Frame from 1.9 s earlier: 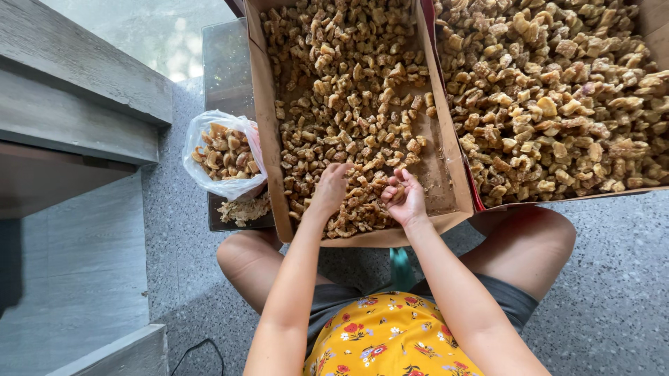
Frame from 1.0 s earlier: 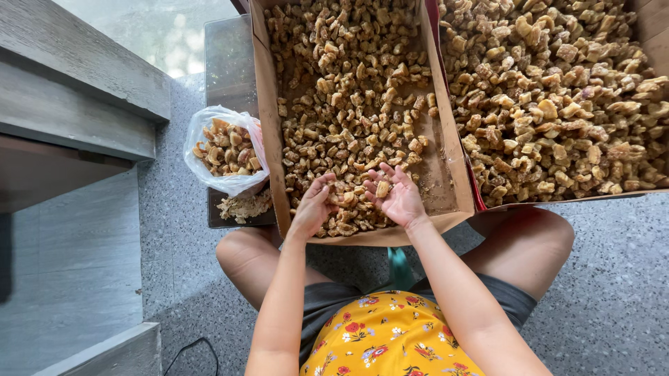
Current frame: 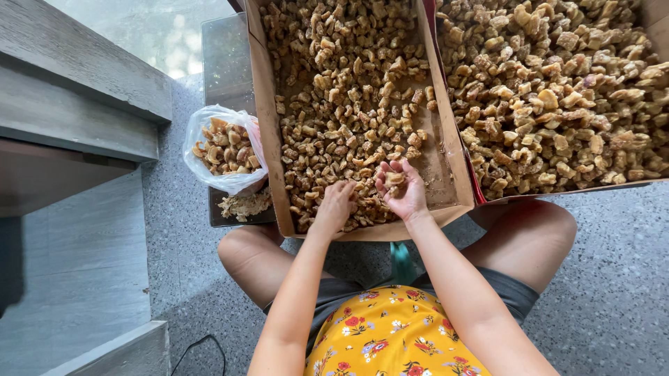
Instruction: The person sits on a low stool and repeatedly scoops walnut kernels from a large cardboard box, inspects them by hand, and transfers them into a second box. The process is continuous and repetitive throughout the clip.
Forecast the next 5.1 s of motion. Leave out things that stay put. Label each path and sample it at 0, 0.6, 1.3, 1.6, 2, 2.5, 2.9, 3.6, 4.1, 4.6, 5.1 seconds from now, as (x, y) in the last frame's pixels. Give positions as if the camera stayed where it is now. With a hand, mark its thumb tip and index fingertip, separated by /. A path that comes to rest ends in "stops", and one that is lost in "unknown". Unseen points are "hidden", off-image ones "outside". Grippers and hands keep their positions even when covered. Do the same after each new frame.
handful of walnut kernels: (394, 182) (387, 183) (383, 180) (384, 179) (378, 182) (379, 187) (381, 189) (385, 183) (390, 183) (385, 183) (389, 179)
left hand: (351, 199)/(354, 180) (326, 184)/(331, 177) (363, 172)/(371, 157) (318, 179)/(320, 166) (316, 203)/(310, 185) (306, 186)/(311, 178) (364, 183)/(369, 175) (355, 214)/(351, 198) (344, 210)/(346, 201) (355, 177)/(359, 168) (360, 160)/(363, 148)
right hand: (404, 158)/(396, 163) (393, 162)/(383, 159) (393, 174)/(373, 159) (393, 171)/(371, 157) (385, 167)/(371, 157) (384, 174)/(376, 160) (389, 163)/(370, 163) (395, 164)/(385, 155) (410, 159)/(384, 159) (409, 158)/(377, 155) (405, 157)/(381, 153)

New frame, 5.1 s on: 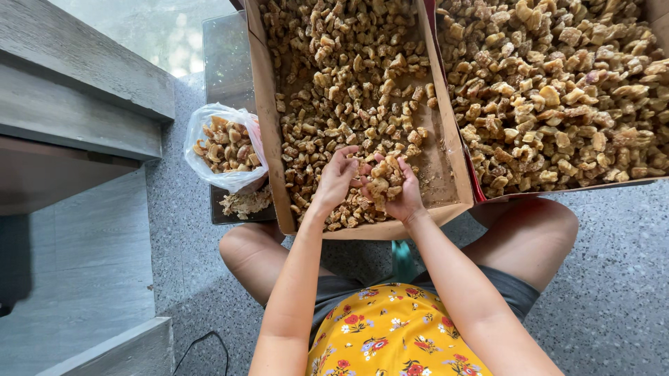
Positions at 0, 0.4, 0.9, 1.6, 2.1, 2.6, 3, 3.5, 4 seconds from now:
handful of walnut kernels: (385, 180) (388, 181) (386, 182) (437, 127) hidden hidden hidden hidden hidden
left hand: (355, 161)/(358, 149) (342, 164)/(354, 156) (377, 180)/(383, 163) (320, 184)/(319, 175) (313, 184)/(311, 174) (284, 134)/(264, 114) (309, 146)/(289, 124) (302, 151)/(298, 142) (320, 161)/(328, 152)
right hand: (400, 158)/(377, 154) (407, 156)/(383, 155) (401, 158)/(372, 156) (465, 94)/(434, 102) outside/(608, 5) (380, 145)/(373, 147) (371, 143)/(363, 143) (382, 146)/(374, 147) (380, 156)/(368, 153)

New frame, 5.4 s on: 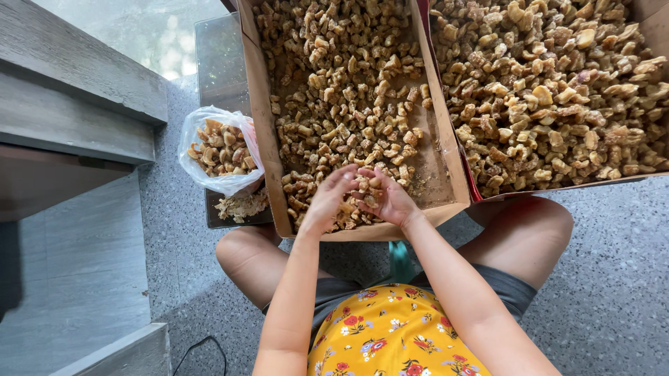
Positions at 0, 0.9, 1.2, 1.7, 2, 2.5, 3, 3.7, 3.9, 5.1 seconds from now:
handful of walnut kernels: (368, 191) (372, 191) (366, 198) (373, 194) (372, 194) (367, 198) (370, 197) (376, 193) (373, 199) (384, 185)
left hand: (347, 175)/(354, 170) (336, 184)/(343, 177) (348, 186)/(352, 178) (347, 187)/(350, 178) (351, 189)/(343, 180) (342, 184)/(352, 182) (348, 190)/(355, 182) (335, 181)/(345, 185) (353, 178)/(357, 189) (375, 184)/(376, 175)
right hand: (379, 169)/(362, 174) (377, 174)/(372, 170) (364, 180)/(353, 182) (376, 180)/(373, 173) (375, 173)/(369, 173) (369, 180)/(360, 182) (371, 179)/(358, 180) (383, 169)/(370, 178) (373, 178)/(366, 179) (400, 161)/(374, 164)

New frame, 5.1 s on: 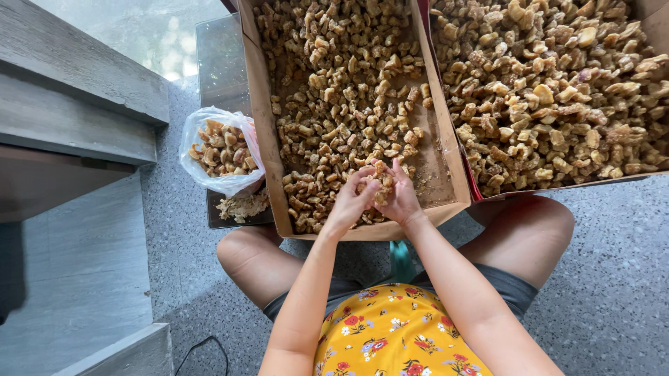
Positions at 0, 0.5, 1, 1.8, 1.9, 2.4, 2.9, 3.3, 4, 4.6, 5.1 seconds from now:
handful of walnut kernels: (383, 184) (383, 186) (379, 188) (378, 186) (377, 186) (409, 155) hidden hidden hidden hidden hidden
left hand: (373, 183)/(375, 174) (333, 182)/(345, 173) (333, 185)/(339, 171) (359, 178)/(360, 176) (350, 178)/(352, 174) (320, 188)/(317, 182) (301, 189)/(296, 180) (319, 151)/(304, 128) (328, 158)/(324, 147) (361, 185)/(355, 179) (345, 167)/(353, 167)
right hand: (398, 160)/(373, 163) (391, 162)/(378, 165) (387, 165)/(375, 168) (387, 163)/(367, 165) (388, 165)/(370, 165) (427, 129)/(408, 129) (620, 25)/(614, 32) (404, 131)/(399, 133) (388, 154)/(380, 155) (386, 159)/(360, 162) (395, 160)/(364, 161)

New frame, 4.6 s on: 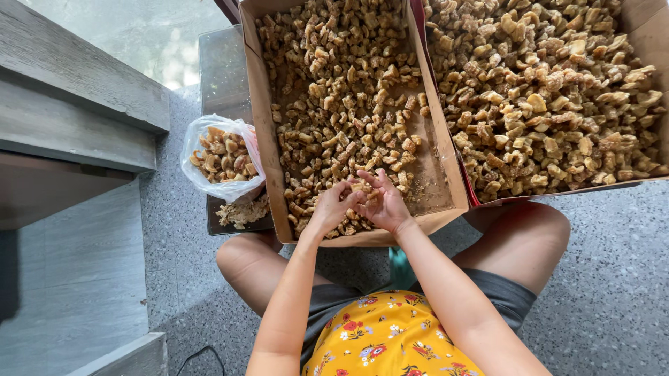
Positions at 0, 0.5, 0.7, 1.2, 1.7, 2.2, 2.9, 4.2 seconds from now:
handful of walnut kernels: (363, 189) (366, 190) (362, 191) (372, 193) (371, 190) (375, 189) (359, 211) (363, 206)
left hand: (360, 193)/(354, 188) (344, 176)/(352, 176) (341, 178)/(353, 175) (364, 191)/(371, 183) (350, 177)/(357, 167) (329, 199)/(327, 181) (346, 200)/(350, 193) (339, 204)/(333, 171)
right hand: (385, 168)/(359, 170) (394, 169)/(363, 170) (392, 168)/(360, 171) (392, 168)/(363, 169) (391, 169)/(363, 171) (387, 168)/(376, 170) (358, 187)/(345, 192) (360, 190)/(355, 187)

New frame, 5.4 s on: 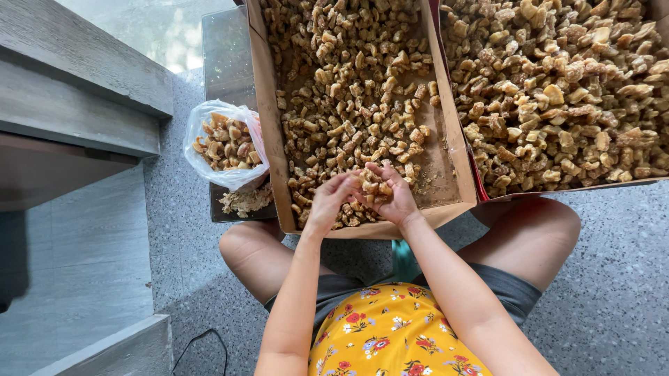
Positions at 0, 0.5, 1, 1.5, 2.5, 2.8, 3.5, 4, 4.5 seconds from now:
handful of walnut kernels: hidden hidden hidden hidden hidden hidden hidden (368, 180) (383, 179)
left hand: (352, 178)/(359, 172) (325, 193)/(325, 182) (381, 191)/(371, 171) (395, 200)/(397, 181) (311, 184)/(308, 176) (312, 173)/(308, 162) (313, 186)/(313, 174) (355, 170)/(367, 170) (323, 177)/(323, 167)
right hand: (388, 164)/(368, 166) (387, 161)/(370, 161) (395, 159)/(367, 161) (404, 158)/(384, 158) (566, 77)/(573, 69) (502, 103)/(489, 102) (402, 157)/(397, 157) (386, 159)/(365, 161) (390, 157)/(379, 158)

